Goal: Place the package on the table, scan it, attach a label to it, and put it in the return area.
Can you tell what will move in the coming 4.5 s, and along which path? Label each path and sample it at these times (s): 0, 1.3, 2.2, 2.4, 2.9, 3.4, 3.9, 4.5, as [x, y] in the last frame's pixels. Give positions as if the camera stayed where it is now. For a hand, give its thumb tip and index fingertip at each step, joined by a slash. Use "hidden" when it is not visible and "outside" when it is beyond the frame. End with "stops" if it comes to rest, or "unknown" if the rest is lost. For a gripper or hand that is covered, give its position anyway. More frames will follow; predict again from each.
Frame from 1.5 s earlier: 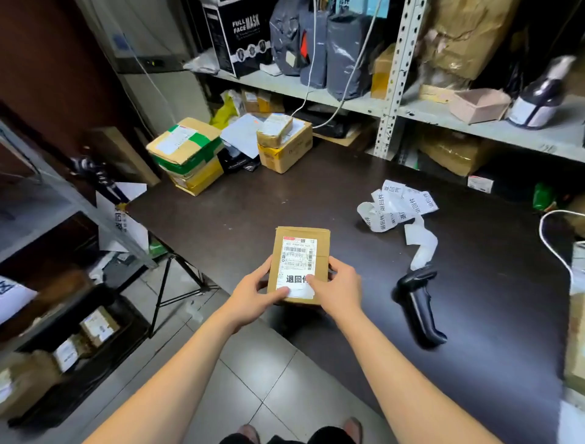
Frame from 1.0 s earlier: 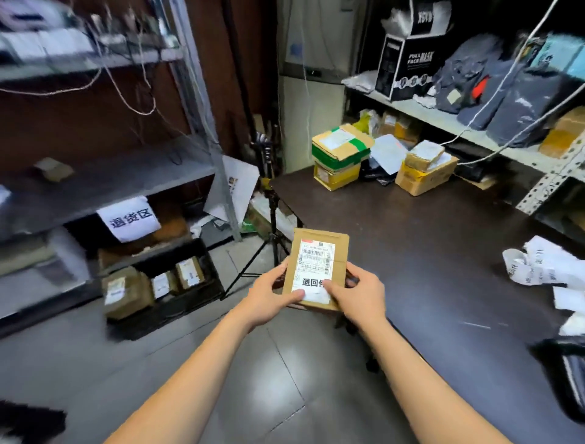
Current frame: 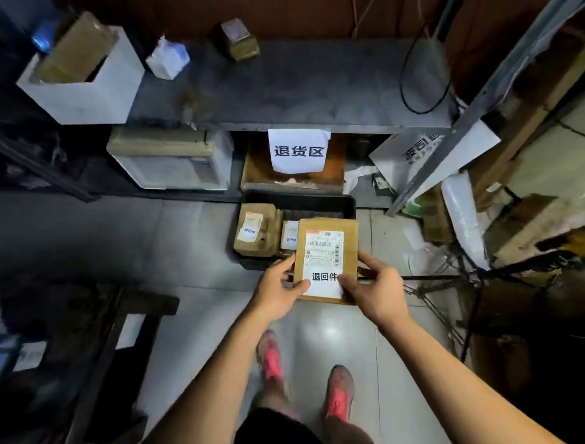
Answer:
small brown cardboard box with return sticker: [326, 260] [294, 230] [296, 227] [296, 227] hidden hidden hidden hidden
left hand: [307, 285]/[303, 254] [289, 239]/[283, 228] [290, 184]/[291, 170] [311, 174]/[316, 158] [478, 229]/[485, 202] outside outside outside
right hand: [341, 279]/[347, 252] [302, 241]/[307, 227] [339, 196]/[344, 181] [358, 191]/[369, 172] outside outside outside outside

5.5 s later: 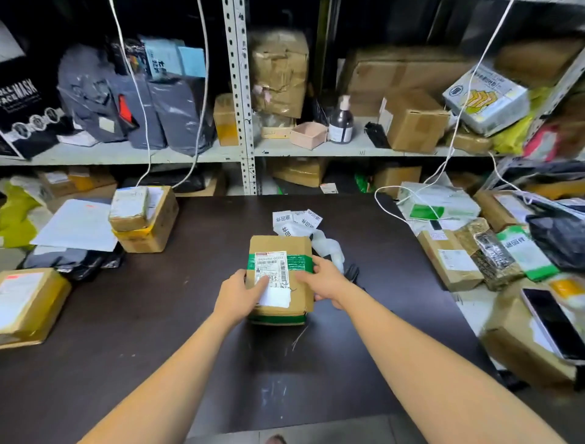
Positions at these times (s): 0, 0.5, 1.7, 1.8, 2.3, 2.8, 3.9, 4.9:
cardboard box with green tape: [280, 278] [291, 282] stops
black handheld barcode scanner: [352, 276] [352, 276] [354, 254] [354, 251] [359, 247] [371, 244] [426, 229] [426, 229]
left hand: [267, 276]/[257, 279] [295, 286]/[267, 277] [304, 286]/[268, 283] [310, 289]/[265, 278] [309, 294]/[271, 279] stops
right hand: [295, 274]/[295, 265] [312, 273]/[312, 265] [342, 268]/[351, 267] [345, 268]/[352, 260] [354, 264]/[360, 258] [358, 263]/[357, 259] [339, 248]/[344, 230] [339, 247]/[328, 243]

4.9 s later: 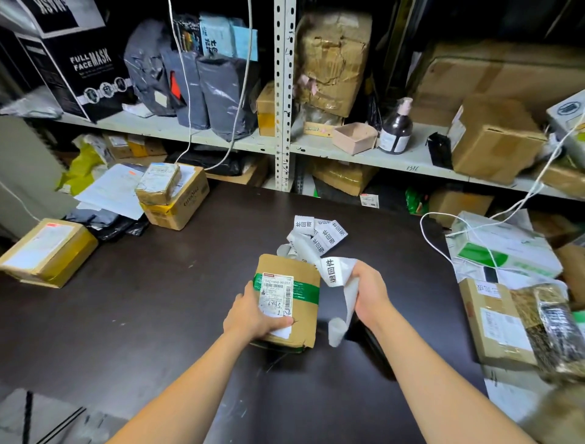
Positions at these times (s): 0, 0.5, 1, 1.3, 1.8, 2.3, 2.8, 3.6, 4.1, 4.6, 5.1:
white return sticker: [334, 271] [333, 269] [329, 266] [324, 264] [313, 261] [294, 248] [304, 278] [283, 263] [281, 265] stops
left hand: [296, 320]/[261, 289] [315, 280]/[310, 263] [332, 273]/[335, 274] [324, 269]/[322, 263] [308, 266]/[310, 260] [287, 246]/[289, 242] [297, 280]/[283, 269] [272, 259]/[278, 258] [268, 263]/[276, 267] [271, 265]/[280, 261] [260, 285]/[262, 272]
right hand: [345, 275]/[335, 267] [341, 270]/[335, 270] [336, 267]/[325, 269] [329, 267]/[319, 267] [329, 266]/[322, 267] [348, 270]/[361, 261] [314, 272]/[320, 261] [290, 267]/[293, 264] [292, 269]/[287, 268] [291, 273]/[285, 266] [294, 292]/[303, 286]

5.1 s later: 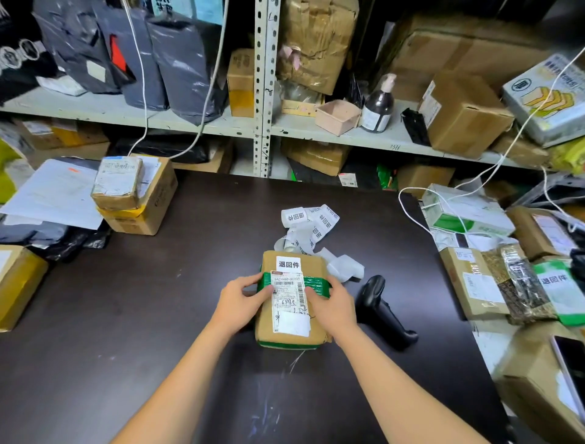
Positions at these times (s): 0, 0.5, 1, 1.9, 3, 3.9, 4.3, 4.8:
cardboard box with green tape: [293, 299] [295, 331] outside hidden outside outside hidden hidden
white return sticker: [289, 265] [287, 292] outside hidden outside hidden hidden hidden
left hand: [272, 288]/[269, 273] [274, 336]/[263, 303] outside unknown
right hand: [307, 289]/[314, 281] [306, 325]/[312, 306] outside unknown

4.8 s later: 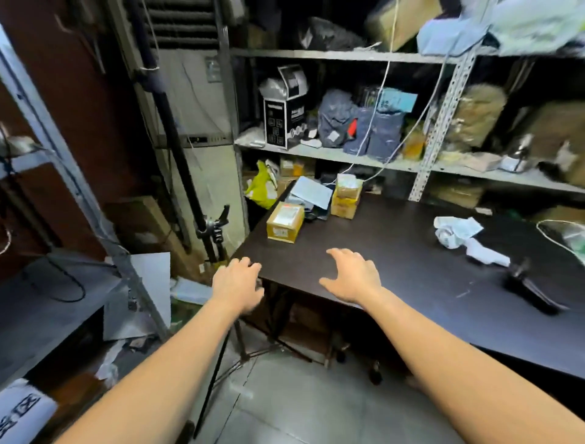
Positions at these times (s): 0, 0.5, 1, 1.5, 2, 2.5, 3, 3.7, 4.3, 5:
small yellow-taped box with white shipping label: [285, 222] [285, 222] [285, 222] [286, 219] [324, 215] [412, 246] [473, 273] [484, 264] [491, 263] [495, 262]
black handheld barcode scanner: [533, 288] [533, 288] [533, 288] [533, 288] [533, 288] [533, 288] [533, 288] [526, 278] [530, 251] [562, 239]
left hand: [265, 285]/[260, 262] [304, 235]/[297, 225] [279, 223]/[273, 216] [278, 219]/[274, 217] [316, 218]/[312, 213] [408, 247]/[399, 238] [477, 275]/[459, 264] [501, 267]/[470, 244] [510, 266]/[476, 247] [515, 266]/[478, 246]
right hand: [318, 279]/[327, 249] [348, 237]/[355, 220] [306, 220]/[312, 213] [296, 217]/[299, 213] [334, 212]/[336, 205] [425, 245]/[426, 238] [491, 274]/[489, 262] [531, 282]/[541, 272] [526, 255]/[526, 257] [538, 247]/[543, 253]

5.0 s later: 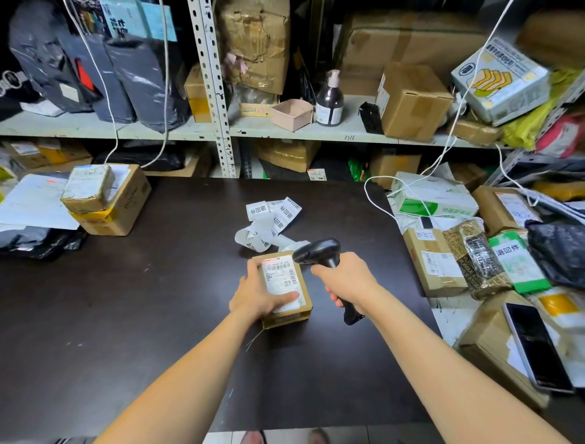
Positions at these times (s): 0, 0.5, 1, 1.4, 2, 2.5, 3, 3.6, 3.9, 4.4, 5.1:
small yellow-taped box with white shipping label: [282, 288] [282, 292] [278, 295] [277, 295] [274, 295] [279, 300] stops
black handheld barcode scanner: [331, 270] [353, 269] [347, 284] [351, 294] stops
strip of white return labels: [269, 226] [269, 226] [269, 226] [272, 227] [271, 227] [284, 231] [288, 233] [290, 231] [294, 228] [299, 238] [280, 221]
white return sticker: hidden hidden hidden hidden hidden [301, 246] [297, 247] [298, 246] [303, 245] [286, 236] [287, 252]
left hand: [300, 295]/[266, 264] [299, 301]/[267, 266] [293, 304]/[262, 270] [291, 303]/[264, 269] [290, 303]/[261, 271] [290, 271]/[269, 257] [299, 250]/[299, 260] [302, 249]/[304, 251] [309, 246]/[309, 248] [279, 236]/[286, 243] [285, 260]/[280, 257]
right hand: [319, 269]/[324, 278] [344, 270]/[352, 275] [338, 300]/[351, 285] [301, 253]/[289, 241] [300, 251]/[301, 255] [310, 240]/[302, 240] [301, 249]/[290, 249] [301, 246]/[292, 250] [304, 245]/[298, 248] [320, 244]/[314, 247] [288, 247]/[293, 234]

